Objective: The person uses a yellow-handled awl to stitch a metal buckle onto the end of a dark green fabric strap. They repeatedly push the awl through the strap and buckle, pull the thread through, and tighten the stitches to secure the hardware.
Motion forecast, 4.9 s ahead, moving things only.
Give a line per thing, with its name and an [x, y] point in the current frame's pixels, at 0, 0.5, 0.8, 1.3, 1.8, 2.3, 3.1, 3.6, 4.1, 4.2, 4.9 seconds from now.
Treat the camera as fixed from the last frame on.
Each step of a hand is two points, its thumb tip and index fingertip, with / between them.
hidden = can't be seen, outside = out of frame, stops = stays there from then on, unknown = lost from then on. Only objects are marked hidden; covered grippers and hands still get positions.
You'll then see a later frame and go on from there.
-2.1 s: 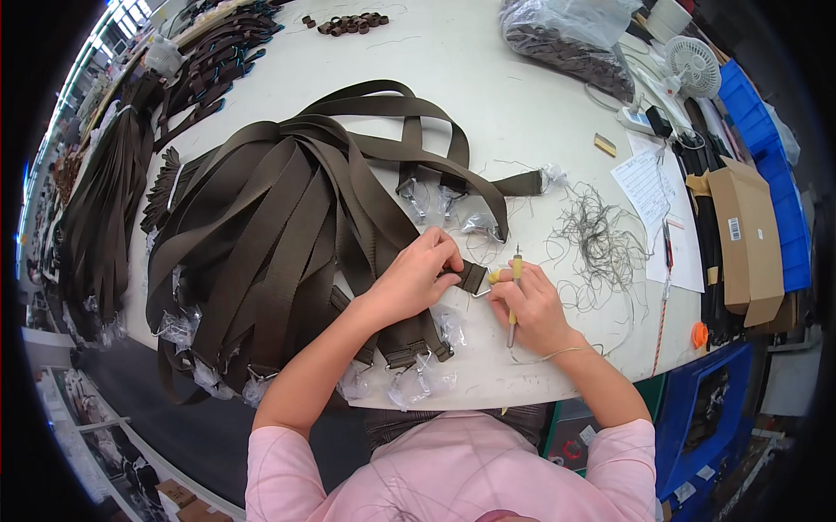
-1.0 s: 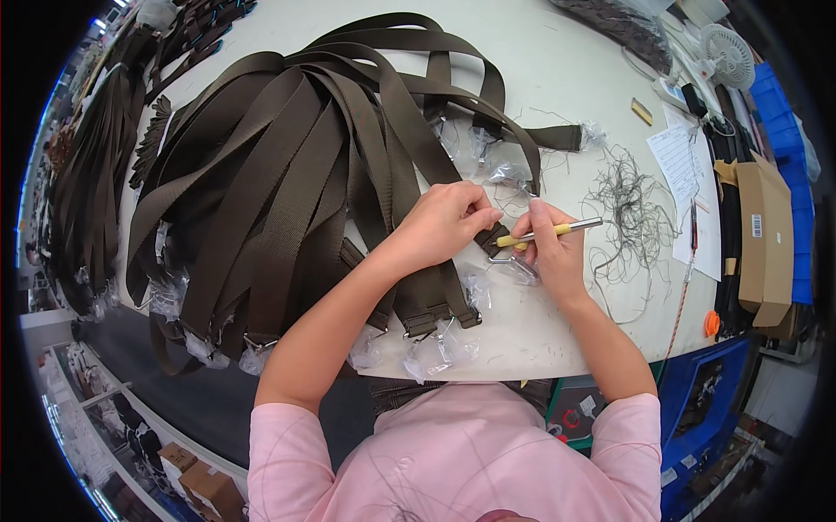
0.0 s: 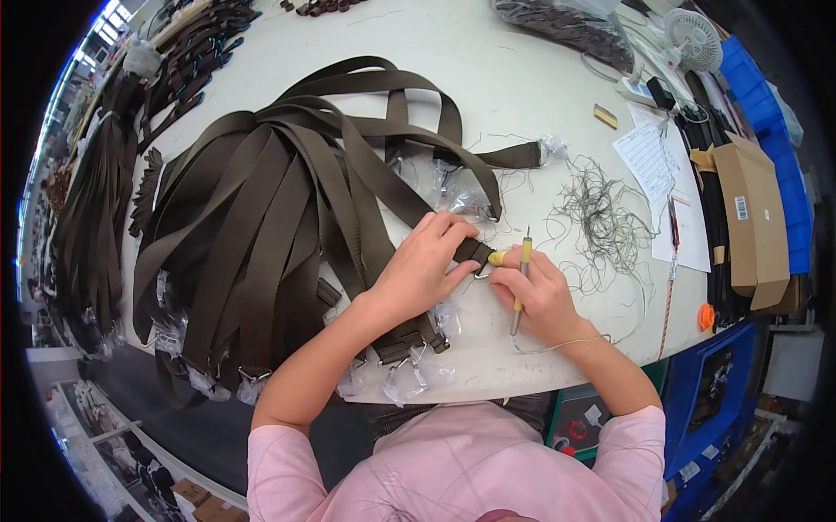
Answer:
yellow-handled awl: [521, 283] [576, 264] [551, 244] [549, 245] [547, 244] [550, 244] [548, 243] [552, 255] [552, 248] stops
left hand: [472, 266]/[474, 235] [473, 249]/[469, 249] [477, 246]/[473, 247] [473, 246]/[468, 248] [473, 246]/[469, 248] [474, 242]/[469, 244] [474, 239]/[471, 240] [473, 260]/[481, 228] stops
right hand: [498, 283]/[495, 270] [582, 245]/[544, 236] [547, 213]/[522, 249] [542, 215]/[519, 249] [537, 215]/[517, 248] [539, 215]/[517, 247] [539, 212]/[518, 245] [547, 221]/[527, 258] [542, 218]/[526, 254] stops

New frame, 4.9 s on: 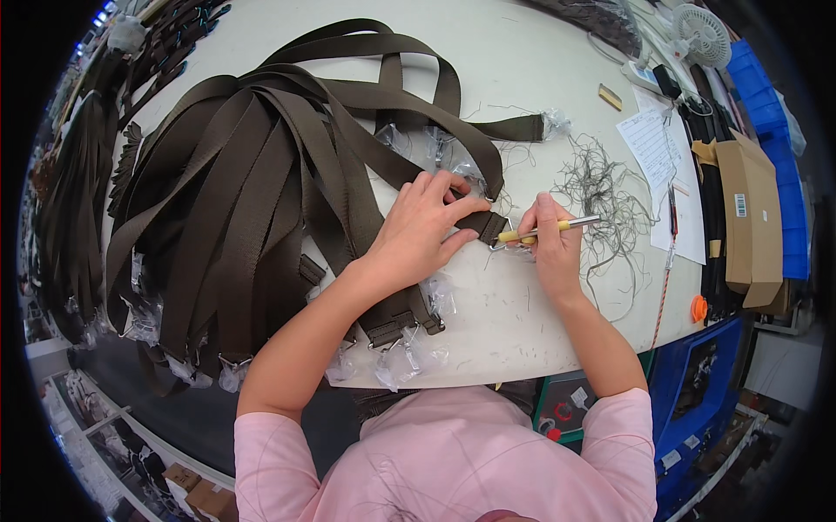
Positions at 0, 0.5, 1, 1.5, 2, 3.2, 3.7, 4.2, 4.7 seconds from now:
yellow-handled awl: [551, 227] [562, 260] [594, 235] [548, 226] [543, 227] [514, 176] [512, 171] [526, 136] [486, 203]
dark green strap with metal buckle: [391, 166] [394, 179] [396, 180] [398, 180] [399, 180] hidden [488, 411] [342, 260] [307, 217]
dark green strap with metal buckle: [465, 132] [465, 132] [465, 132] [465, 132] [465, 132] [429, 122] [450, 147] [453, 147] [417, 175]
left hand: [469, 238]/[486, 208] [459, 252]/[462, 224] [462, 246]/[461, 238] [470, 236]/[464, 234] [471, 233]/[463, 233] unknown
right hand: [544, 195]/[526, 232] [534, 252]/[527, 239] [600, 223]/[562, 209] [545, 195]/[519, 232] [541, 193]/[517, 230] [482, 186]/[503, 173] [481, 180]/[498, 167] [481, 184]/[493, 168] [456, 217]/[474, 213]

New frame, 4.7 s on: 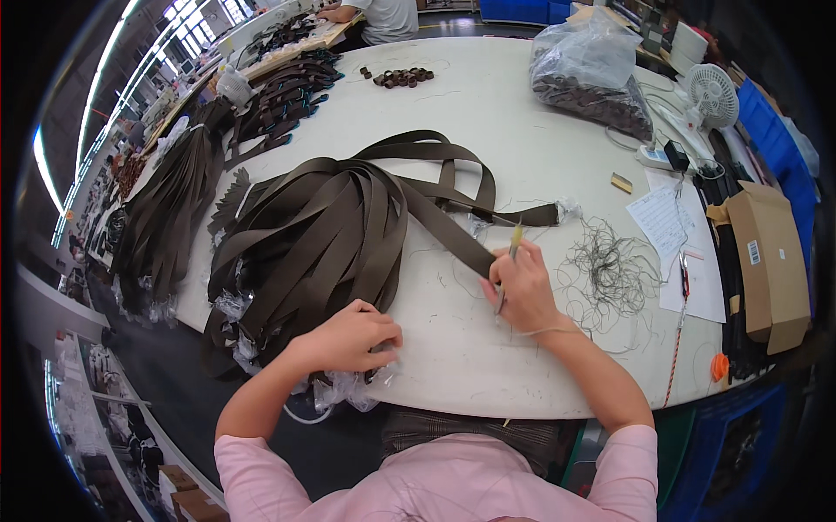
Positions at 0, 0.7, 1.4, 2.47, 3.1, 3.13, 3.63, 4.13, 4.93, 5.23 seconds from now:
yellow-handled awl: [508, 268] [542, 318] [533, 306] [546, 287] [537, 295] [535, 294] [526, 295] [525, 294] [549, 285] [544, 280]
dark green strap with metal buckle: [383, 261] [401, 266] stops
dark green strap with metal buckle: [460, 244] [441, 256] [442, 253] [442, 255] [445, 256] [444, 257] [443, 258] [443, 257] stops
left hand: [389, 352]/[393, 341] [486, 313]/[493, 299] [490, 309]/[494, 299] [476, 309]/[482, 300] [472, 310]/[467, 304] [471, 308]/[467, 302] [471, 302]/[468, 296] [471, 301]/[469, 294] [477, 306]/[480, 292] [484, 311]/[479, 302]
right hand: [487, 278]/[497, 273] [511, 327]/[524, 322] [510, 313]/[522, 310] [548, 258]/[532, 296] [530, 267]/[515, 308] [527, 267]/[514, 307] [517, 269]/[507, 306] [516, 269]/[506, 305] [547, 254]/[533, 291] [536, 254]/[526, 291]

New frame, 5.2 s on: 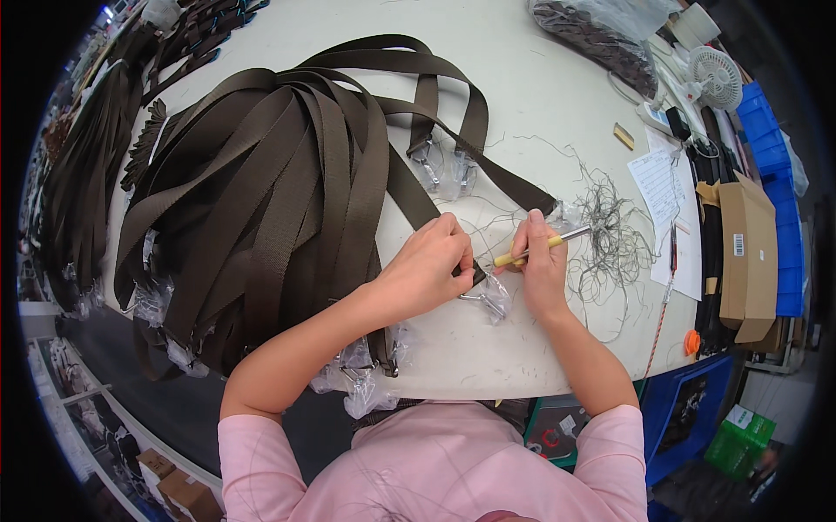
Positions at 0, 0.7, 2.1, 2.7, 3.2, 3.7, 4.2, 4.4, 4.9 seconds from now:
yellow-handled awl: [543, 244] [538, 247] [539, 247] [538, 247] [539, 247] [542, 246] [515, 290] [508, 293] [550, 282]
right hand: [537, 211]/[518, 253] [528, 217]/[513, 256] [529, 215]/[513, 255] [527, 216]/[511, 256] [528, 216]/[512, 255] [531, 215]/[516, 252] [488, 292]/[500, 283] [480, 296]/[492, 288] [542, 265]/[526, 250]

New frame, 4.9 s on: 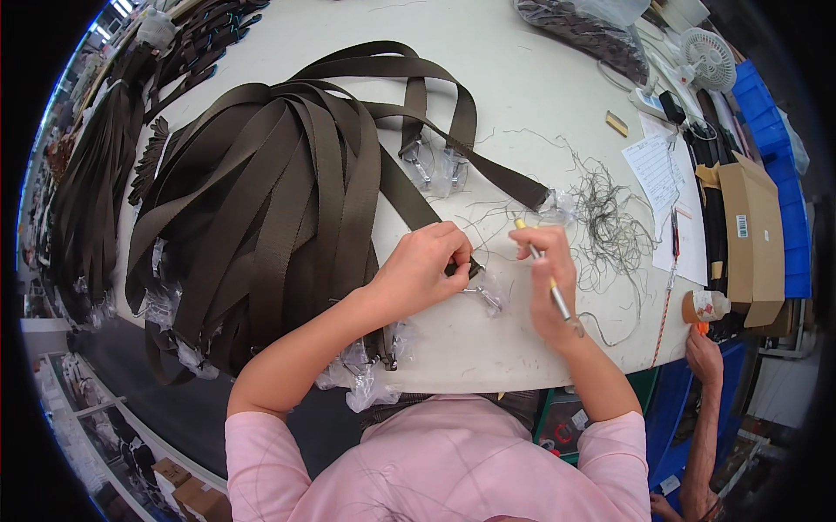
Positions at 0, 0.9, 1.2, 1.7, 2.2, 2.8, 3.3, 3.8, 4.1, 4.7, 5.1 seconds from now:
yellow-handled awl: [545, 270] [535, 239] [547, 232] [518, 252] [514, 252] [513, 251] [511, 288] [544, 279] [570, 263] [530, 252] [530, 254]
left hand: [460, 268]/[458, 262] [461, 266]/[459, 262] [458, 264]/[453, 262] [453, 260]/[444, 264] [453, 258]/[446, 263] [450, 252]/[448, 257] [468, 275]/[464, 248] [473, 256]/[464, 252] [481, 269]/[465, 258] [469, 246]/[459, 250] [471, 242]/[460, 246]
right hand: [534, 253]/[520, 240] [515, 211]/[499, 252] [538, 201]/[517, 243] [495, 226]/[485, 262] [489, 226]/[480, 260] [487, 225]/[478, 260] [483, 289]/[498, 280] [519, 271]/[516, 252] [583, 238]/[538, 236] [524, 217]/[509, 259] [525, 220]/[509, 259]

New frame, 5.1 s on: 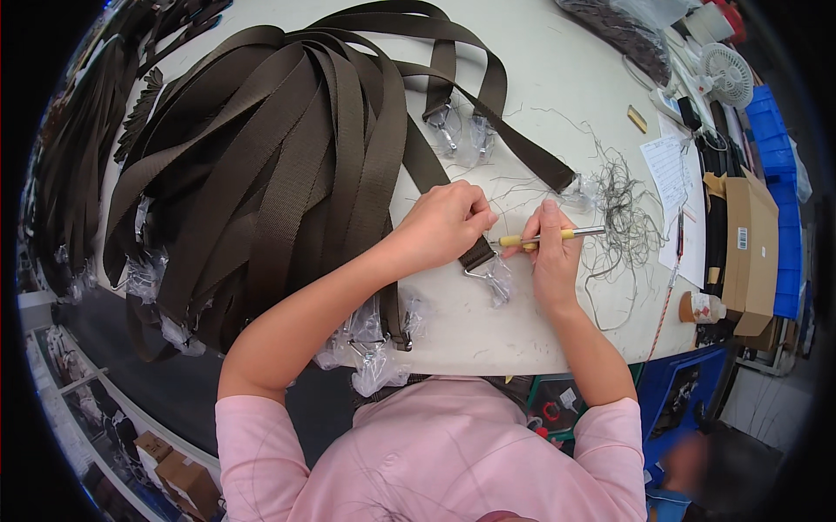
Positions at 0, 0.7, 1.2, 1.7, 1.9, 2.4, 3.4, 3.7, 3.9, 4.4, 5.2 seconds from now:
yellow-handled awl: [553, 236] [553, 234] [567, 267] [547, 272] [582, 247] [558, 215] [547, 217] [569, 210] [584, 213] [569, 226] [556, 212]
left hand: [489, 217]/[477, 221] [490, 218]/[481, 220] [462, 240]/[482, 217] [479, 229]/[484, 201] [476, 234]/[477, 210] [474, 230]/[477, 224] [475, 217]/[476, 213] [465, 202]/[472, 186] [498, 221]/[505, 191] [492, 211]/[481, 207] [489, 203]/[480, 205]
right hand: [551, 202]/[529, 240] [557, 201]/[534, 239] [547, 245]/[538, 237] [515, 262]/[521, 250] [572, 229]/[555, 206] [552, 180]/[527, 222] [532, 186]/[510, 221] [569, 177]/[540, 211] [596, 182]/[568, 209] [575, 192]/[542, 230] [550, 178]/[525, 211]

